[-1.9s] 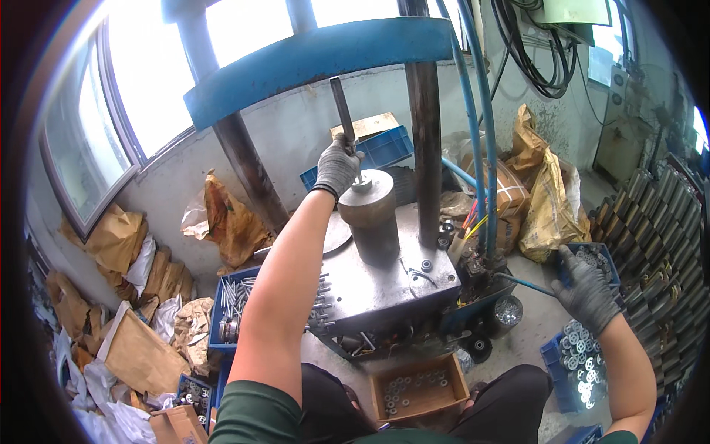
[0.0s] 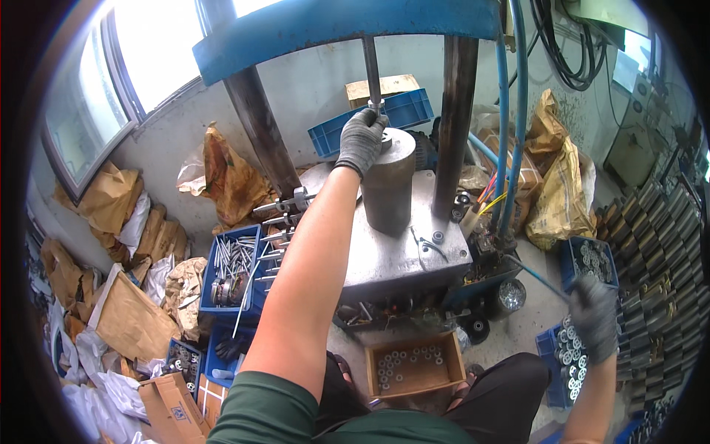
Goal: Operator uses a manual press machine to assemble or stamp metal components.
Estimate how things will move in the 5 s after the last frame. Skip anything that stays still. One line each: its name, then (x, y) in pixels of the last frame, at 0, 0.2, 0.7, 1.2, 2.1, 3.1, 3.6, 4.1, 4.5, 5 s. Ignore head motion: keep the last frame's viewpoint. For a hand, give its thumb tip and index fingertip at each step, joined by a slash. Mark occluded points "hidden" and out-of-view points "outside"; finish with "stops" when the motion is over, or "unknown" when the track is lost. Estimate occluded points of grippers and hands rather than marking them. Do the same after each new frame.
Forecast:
blue press lever with ball knob: (544, 282) (546, 244) (538, 279) (537, 285) (538, 293) (539, 290) (538, 286) (553, 248) (551, 225) (554, 277)
steel pressing sleeve tube: (372, 69) (371, 67) (377, 70) (377, 73) (377, 78) (377, 78) (377, 80) (375, 81) (370, 80) (404, 207)
steel shaft with bearing: (378, 119) (378, 119) (380, 117) (380, 119) (381, 125) (380, 127) (381, 128) (380, 126) (378, 126) (398, 219)
round slotted metal rotor: (383, 140) (383, 140) (383, 140) (383, 140) (383, 140) (383, 140) (383, 140) (383, 140) (383, 141) (403, 236)
left hand: (386, 119)/(384, 118) (385, 117)/(382, 117) (387, 116)/(382, 116) (389, 118)/(382, 117) (377, 103)/(379, 109) (382, 112)/(384, 120) (382, 113)/(384, 120) (384, 112)/(385, 112) (381, 113)/(382, 112) (408, 229)/(411, 219)
right hand: (577, 287)/(576, 281) (594, 188)/(594, 181) (572, 312)/(565, 298) (559, 334)/(554, 322) (551, 347)/(548, 336) (554, 340)/(549, 331) (558, 333)/(554, 320) (589, 201)/(589, 190) (566, 146)/(574, 153) (574, 220)/(581, 216)

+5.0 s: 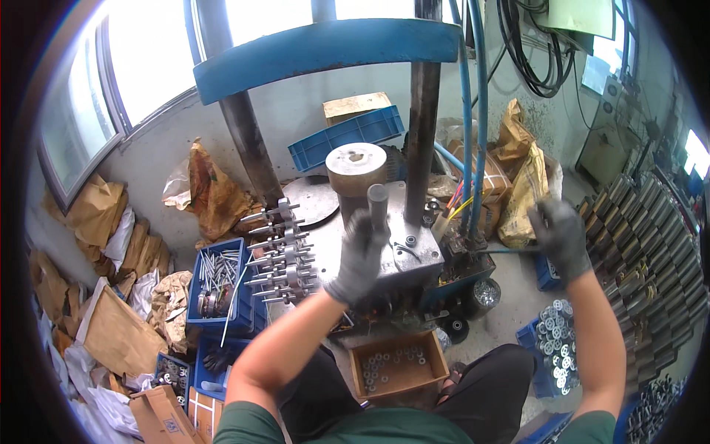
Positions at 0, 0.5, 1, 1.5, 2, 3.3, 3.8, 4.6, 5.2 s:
steel pressing sleeve tube: (377, 211) (378, 258) stops
steel shaft with bearing: (373, 224) (392, 304) (388, 304) (401, 323) (309, 262) hidden hidden hidden hidden
round slotted metal rotor: (378, 239) (396, 312) (391, 309) (417, 325) (333, 276) hidden hidden hidden hidden
left hand: (381, 230)/(384, 221) (387, 280)/(391, 287) (384, 280)/(389, 287) (397, 325)/(396, 323) (309, 255)/(309, 251) (225, 368)/(227, 369) (268, 388)/(267, 389) (264, 400)/(264, 401) (251, 395)/(251, 398)
right hand: (532, 212)/(540, 209) (432, 314)/(432, 304) (428, 330)/(421, 326) (430, 328)/(437, 323) (424, 318)/(430, 316) (447, 342)/(440, 329) (445, 332)/(444, 323) (442, 337)/(447, 331) (437, 340)/(442, 331)

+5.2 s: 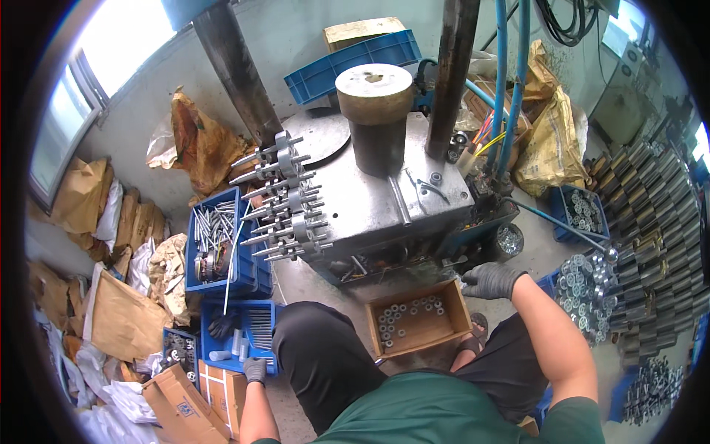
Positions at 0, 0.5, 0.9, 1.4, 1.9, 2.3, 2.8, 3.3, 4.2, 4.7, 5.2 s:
steel shaft with bearing: hidden (217, 258) (424, 239) (433, 237) (427, 241) (427, 244) (428, 244) (429, 243) (428, 245) (421, 218) (410, 217)
left hand: (261, 359)/(261, 362) (227, 276)/(221, 244) (434, 248)/(421, 221) (438, 259)/(430, 229) (431, 262)/(429, 241) (428, 265)/(428, 245) (427, 267)/(428, 247) (428, 265)/(430, 246) (426, 268)/(428, 248) (422, 247)/(418, 226) (413, 244)/(410, 222)
right hand: (464, 293)/(467, 282) (450, 311)/(450, 301) (431, 319)/(427, 311) (424, 314)/(420, 301) (424, 315)/(420, 309) (416, 309)/(411, 299) (418, 312)/(412, 305) (413, 308)/(410, 294) (406, 308)/(405, 294) (423, 318)/(415, 312) (463, 194)/(460, 187)

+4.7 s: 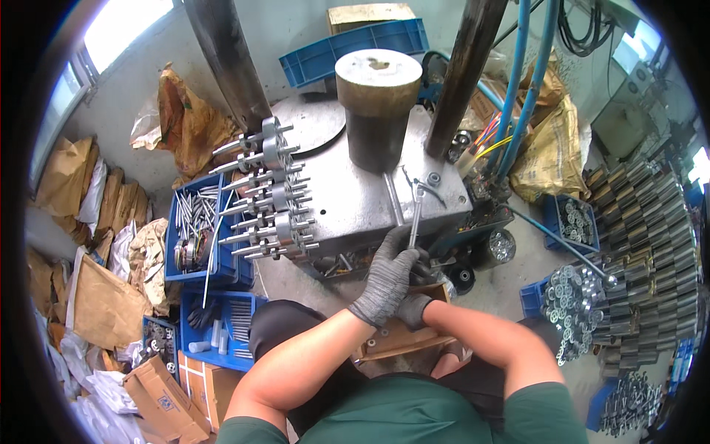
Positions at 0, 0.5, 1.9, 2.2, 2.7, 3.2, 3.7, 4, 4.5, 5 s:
steel shaft with bearing: (416, 222) (405, 220) (433, 224) (425, 222) (408, 226) hidden hidden hidden hidden hidden
small steel bearings: hidden (462, 193) (451, 181) stops
left hand: (415, 254)/(412, 230) (406, 250)/(404, 225) (424, 248)/(422, 241) (419, 245)/(415, 235) (401, 243)/(403, 238) (411, 258)/(415, 237) (414, 295)/(421, 287) (401, 305)/(403, 294) (397, 317)/(390, 299) (392, 316)/(388, 300)
right hand: (407, 320)/(400, 313) (461, 198)/(458, 189) (455, 205)/(445, 194) (455, 202)/(448, 193) (423, 199)/(412, 202) (464, 218)/(451, 210) (553, 343)/(556, 337) (560, 352)/(562, 348) (566, 334)/(565, 335) (560, 328)/(560, 328)

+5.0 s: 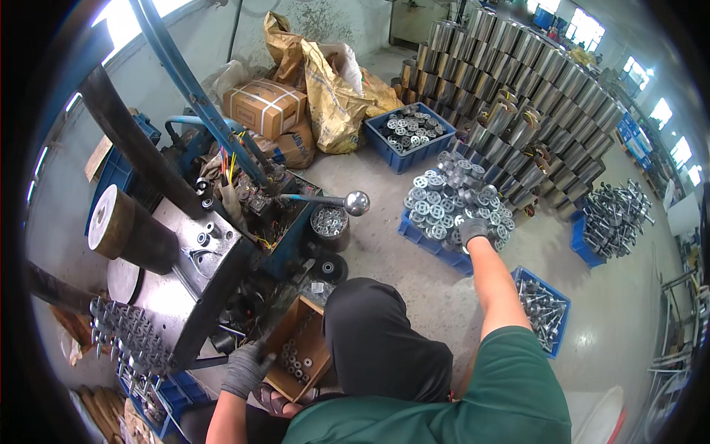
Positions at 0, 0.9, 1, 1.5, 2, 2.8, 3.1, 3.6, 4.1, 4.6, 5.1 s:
steel shaft with bearing: hidden hidden hidden hidden hidden (257, 304) (254, 287) (237, 305) (231, 295) (236, 288) (238, 287)
round slotted metal rotor: hidden hidden hidden hidden (226, 284) (210, 295) (200, 288) (220, 260) (166, 236) (104, 208) (102, 213)
left hand: (273, 358)/(264, 347) (278, 361)/(273, 351) (278, 362)/(272, 352) (284, 355)/(278, 345) (274, 333)/(269, 315) (269, 317)/(264, 298) (270, 318)/(268, 304) (266, 319)/(266, 311) (235, 295)/(239, 289) (239, 290)/(242, 285) (236, 287)/(241, 282)
right hand: (466, 230)/(466, 229) (469, 228)/(480, 234) (471, 229)/(482, 237) (420, 249)/(429, 233) (240, 307)/(223, 270) (220, 312)/(208, 273) (210, 303)/(202, 269) (231, 275)/(223, 240) (180, 240)/(174, 215) (108, 205)/(110, 189) (129, 197)/(126, 188)

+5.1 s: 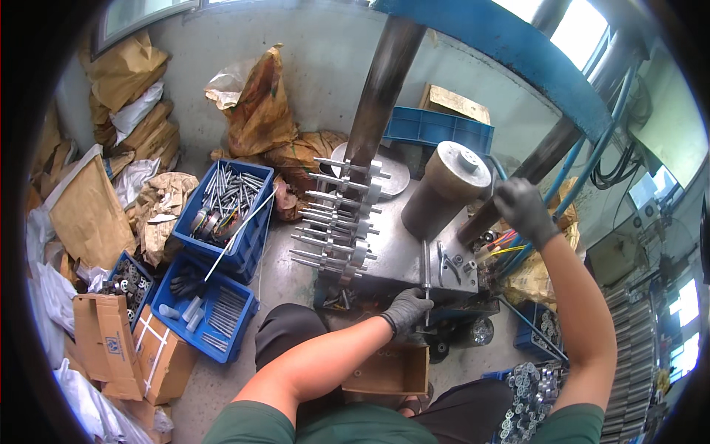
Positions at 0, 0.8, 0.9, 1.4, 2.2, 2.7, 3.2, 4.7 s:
blue press lever with ball knob: (535, 329) (535, 329) (535, 329) (537, 283) (524, 322) (515, 329) (510, 339) (540, 307)
steel pressing sleeve tube: (425, 263) (423, 196) (413, 152) (440, 79) (484, 90) (488, 92) (492, 93) (487, 100)
steel shaft with bearing: (427, 302) (433, 247) (437, 209) (453, 133) (465, 135) (467, 136) stops
left hand: (431, 302)/(428, 301) (438, 247)/(434, 216) (443, 207)/(436, 178) (454, 124)/(455, 110) (473, 133)/(471, 118) (472, 139)/(470, 138) (477, 139)/(472, 139) (470, 125)/(467, 124)
right hand: (500, 199)/(500, 189) (572, 320)/(577, 315) (578, 294)/(588, 284) (573, 239)/(574, 256) (552, 343)/(556, 330) (533, 370)/(532, 362) (516, 383)/(521, 386) (586, 293)/(591, 271)

